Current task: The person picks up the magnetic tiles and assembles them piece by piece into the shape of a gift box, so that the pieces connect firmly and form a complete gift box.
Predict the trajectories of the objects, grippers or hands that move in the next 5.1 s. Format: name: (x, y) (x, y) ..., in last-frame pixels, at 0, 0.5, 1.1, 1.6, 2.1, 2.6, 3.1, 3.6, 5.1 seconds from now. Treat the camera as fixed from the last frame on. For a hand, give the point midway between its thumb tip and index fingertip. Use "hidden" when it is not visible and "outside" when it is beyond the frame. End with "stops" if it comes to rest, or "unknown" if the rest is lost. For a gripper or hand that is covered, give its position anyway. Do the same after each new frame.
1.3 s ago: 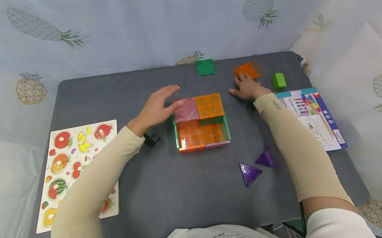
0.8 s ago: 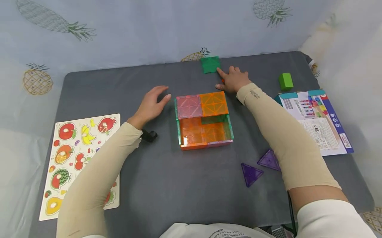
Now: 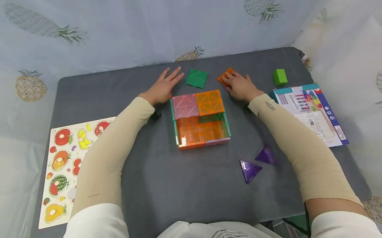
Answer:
green square magnetic tile: (197, 79) (172, 88) (173, 89) (160, 96) (187, 129) (189, 130) (187, 121) stops
orange square magnetic tile: (228, 78) (230, 83) (238, 83) (216, 126) (214, 126) (214, 126) (212, 118) stops
purple triangle magnetic tile: (249, 171) (249, 171) (249, 171) (249, 171) (249, 171) (249, 171) (249, 171) (255, 170) (184, 103)
purple triangle magnetic tile: (266, 157) (266, 157) (266, 157) (266, 157) (266, 157) (266, 156) (267, 155) (267, 155) (249, 135)
left hand: (176, 80) (164, 100) (174, 91) (167, 100) (193, 134) (196, 135) (191, 127) (258, 171) (184, 104)
right hand: (223, 81) (227, 86) (235, 89) (219, 133) (219, 133) (220, 135) (220, 125) (264, 151) (249, 136)

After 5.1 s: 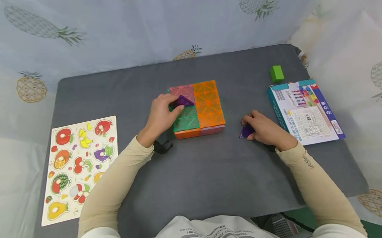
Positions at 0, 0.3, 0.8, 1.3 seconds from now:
purple triangle magnetic tile: (247, 131) (247, 127) (244, 118) hidden
left hand: (182, 102) (179, 101) (172, 106) unknown
right hand: (247, 132) (245, 127) (243, 113) unknown

